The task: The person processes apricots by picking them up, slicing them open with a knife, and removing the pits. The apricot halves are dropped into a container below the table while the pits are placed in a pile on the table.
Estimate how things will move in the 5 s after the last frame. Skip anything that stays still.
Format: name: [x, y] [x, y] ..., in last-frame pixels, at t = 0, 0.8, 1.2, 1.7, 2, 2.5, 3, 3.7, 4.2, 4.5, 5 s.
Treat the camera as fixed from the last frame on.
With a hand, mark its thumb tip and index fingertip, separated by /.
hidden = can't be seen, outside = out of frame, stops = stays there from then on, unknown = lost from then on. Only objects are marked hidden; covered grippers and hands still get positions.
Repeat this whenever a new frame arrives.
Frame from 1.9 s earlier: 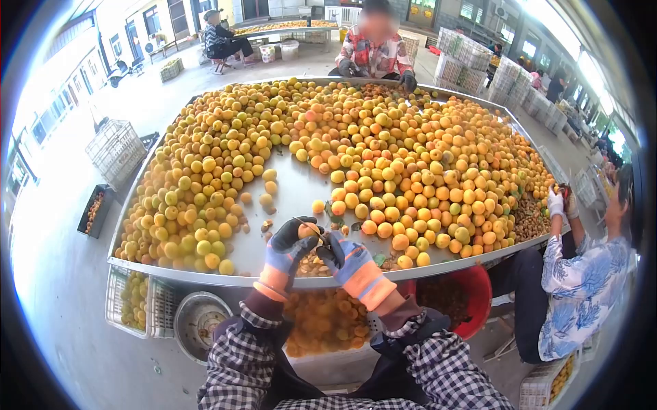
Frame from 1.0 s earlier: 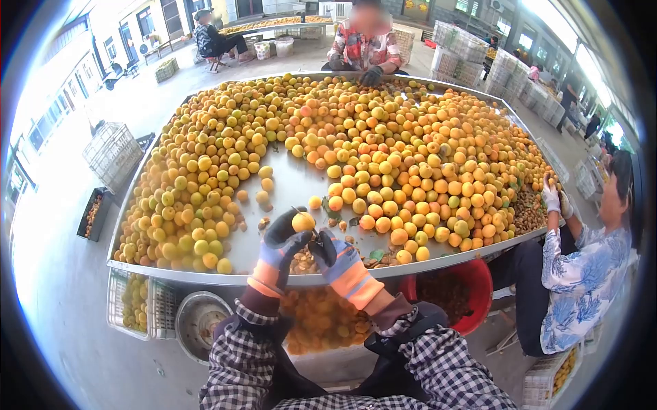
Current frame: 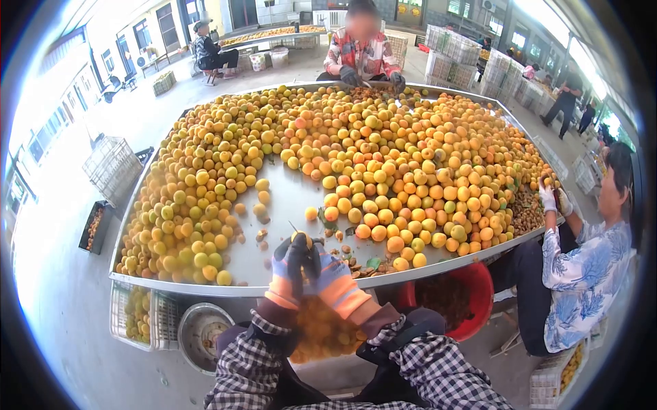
curved knife with red handle: [298, 234] [299, 235] [299, 236] [321, 260] [388, 206] [396, 215] [382, 206] [384, 222] [413, 200] [392, 198] [359, 219]
yellow-orange apricot: [302, 241] [304, 241] [309, 240] [296, 244] [316, 253] [338, 265] hidden hidden hidden [318, 232] [322, 235]
left hand: [299, 235]/[315, 243] [312, 245]/[309, 235] [307, 252]/[308, 241] [300, 249]/[301, 228] [326, 263]/[327, 240] [349, 272]/[350, 256] [339, 272]/[339, 260] [347, 261]/[349, 249] [320, 238]/[313, 219] [317, 240]/[311, 228] [321, 240]/[314, 234]
right hand: [308, 264]/[308, 255] [311, 263]/[308, 254] [310, 263]/[307, 247] [338, 278]/[320, 251] [365, 217]/[360, 209] [368, 222]/[358, 211] [344, 229]/[345, 218] [376, 212]/[370, 222] [398, 196]/[393, 199] [375, 198]/[375, 199] [365, 231]/[367, 218]

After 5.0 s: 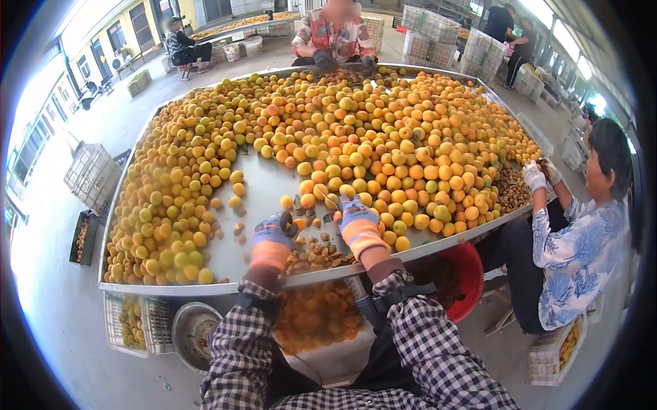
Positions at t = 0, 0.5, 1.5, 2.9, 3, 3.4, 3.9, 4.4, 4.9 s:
curved knife with red handle: [335, 205] [334, 204] [303, 220] [279, 232] [272, 227] [275, 232] [281, 236] [292, 235] [301, 235]
yellow-orange apricot: [298, 224] [307, 274] hidden hidden hidden hidden hidden hidden hidden
red-blushed apricot: [338, 216] [322, 211] [278, 236] [277, 231] [278, 233] [276, 233] [277, 229] [284, 227] [287, 235]
left hand: [297, 230]/[289, 224] [299, 242]/[299, 227] [277, 239]/[279, 226] [276, 236]/[280, 225] [272, 234]/[283, 224] [274, 238]/[278, 223] [276, 235]/[274, 219] [280, 234]/[288, 226] [281, 250]/[293, 227]
right hand: [342, 217]/[343, 203] [322, 218]/[335, 201] [300, 238]/[299, 234] [284, 255]/[281, 233] [282, 256]/[278, 238] [283, 259]/[282, 240] [284, 256]/[283, 241] [289, 250]/[292, 235] [298, 248]/[301, 233]

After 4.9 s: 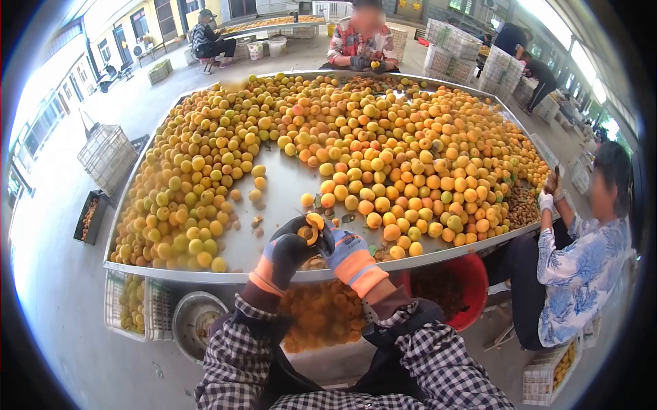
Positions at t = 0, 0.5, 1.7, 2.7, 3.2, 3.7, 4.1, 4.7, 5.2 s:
curved knife with red handle: [323, 231] [312, 251] [383, 205] [402, 184] [368, 210] [330, 212] [334, 231] [327, 222] [309, 234]
red-blushed apricot: [311, 229] [312, 247] [330, 257] hidden hidden hidden hidden hidden hidden
golden apricot: [374, 220] [374, 220] [374, 220] [374, 220] [364, 220] [317, 239] [320, 241] [304, 227] [293, 231]
left hand: [306, 242]/[318, 221] [306, 250]/[314, 236] [343, 267]/[343, 246] [311, 249]/[317, 243] [336, 271]/[340, 253] [325, 251]/[321, 222] [327, 251]/[321, 227] [312, 235]/[305, 217] [305, 239]/[296, 220]
right hand: [319, 243]/[323, 229] [330, 255]/[323, 245] [364, 213]/[349, 206] [389, 192]/[391, 192] [363, 221]/[370, 206] [320, 242]/[323, 218] [330, 237]/[331, 220] [328, 238]/[329, 230] [318, 252]/[316, 242]

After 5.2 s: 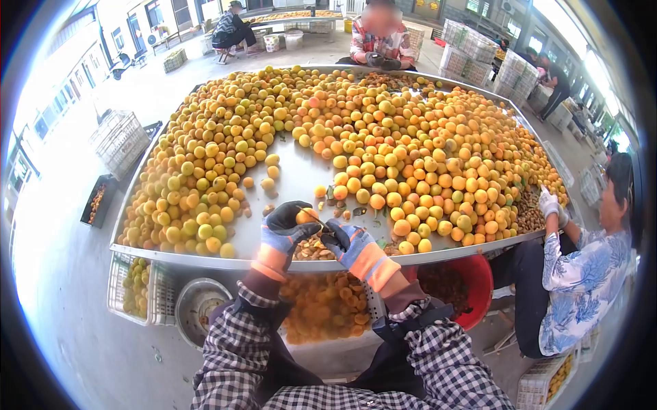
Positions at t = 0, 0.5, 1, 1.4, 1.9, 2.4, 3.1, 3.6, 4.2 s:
curved knife with red handle: [321, 223] [320, 221] [318, 219] [317, 214] [319, 212] [315, 212] [330, 213] [344, 214] [419, 194]
golden apricot: [307, 217] [308, 216] [312, 215] [314, 213] [318, 213] [318, 214] [319, 213] [312, 214] [343, 238]
left hand: [318, 227]/[310, 208] [316, 226]/[314, 202] [310, 218]/[317, 206] [306, 210]/[323, 207] [312, 211]/[330, 211] [305, 211]/[326, 217] [323, 220]/[325, 212] [312, 219]/[319, 205] [350, 247]/[353, 232]
right hand: [329, 242]/[328, 231] [324, 243]/[324, 232] [319, 240]/[322, 228] [318, 238]/[321, 226] [315, 239]/[322, 226] [316, 238]/[321, 230] [317, 241]/[324, 214] [333, 234]/[334, 204] [391, 193]/[385, 186]

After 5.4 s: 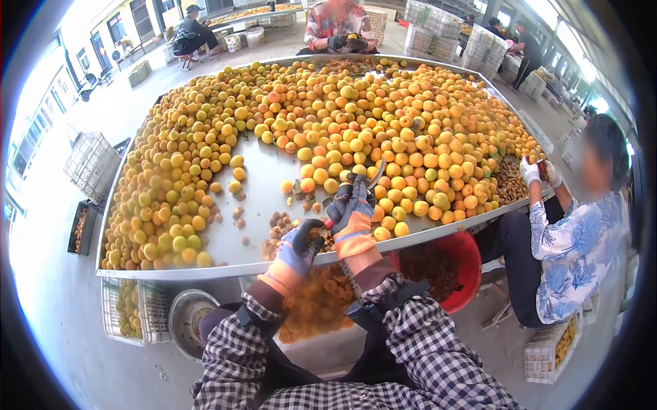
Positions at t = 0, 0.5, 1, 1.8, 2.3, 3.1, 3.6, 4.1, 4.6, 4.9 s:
curved knife with red handle: [374, 182] [376, 186] [372, 203] [302, 214] [294, 221] [288, 218] [284, 217] [283, 216] [281, 212] [279, 207]
orange apricot: hidden hidden hidden [282, 216] [275, 221] [268, 217] [267, 215] [268, 213] [271, 209] [279, 211]
left hand: [321, 242]/[323, 225] [317, 234]/[314, 228] [311, 257]/[315, 251] [293, 229]/[286, 201] [288, 236]/[282, 206] [279, 227]/[277, 206] [281, 227]/[277, 206] [273, 216]/[279, 200] [275, 214]/[284, 209] [269, 206]/[294, 213]
right hand: [361, 176]/[350, 182] [364, 178]/[354, 186] [372, 213]/[374, 197] [306, 225]/[303, 215] [301, 238]/[297, 231] [295, 238]/[296, 220] [288, 239]/[287, 225] [288, 238]/[288, 228] stops

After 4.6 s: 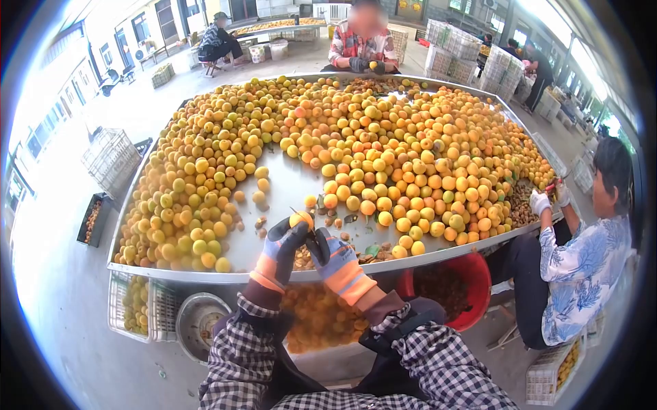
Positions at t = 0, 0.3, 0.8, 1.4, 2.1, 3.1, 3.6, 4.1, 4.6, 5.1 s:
curved knife with red handle: [307, 224] [305, 220] [312, 222] [307, 223] [339, 247] [392, 189] [389, 210] [397, 185] [320, 186] [341, 233]
orange apricot: [301, 221] [307, 224] [313, 228] [312, 227] [302, 230] [336, 251] hidden hidden hidden hidden
orange apricot: [330, 201] [330, 201] [330, 201] [330, 201] [330, 201] [330, 201] [330, 201] [330, 201] [329, 212] [328, 223]
left hand: [304, 226]/[312, 222] [298, 218]/[320, 226] [305, 219]/[319, 224] [309, 228]/[320, 227] [311, 238]/[310, 213] [346, 258]/[348, 245] [342, 255]/[346, 240] [312, 245]/[308, 236] [332, 276]/[342, 264] [326, 267]/[330, 254]
right hand: [311, 249]/[314, 240] [310, 248]/[314, 242] [317, 245]/[319, 221] [314, 246]/[316, 215] [343, 262]/[324, 238] [374, 194]/[362, 192] [382, 201]/[371, 206] [382, 187]/[379, 187] [318, 195]/[322, 182] [336, 245]/[335, 218]

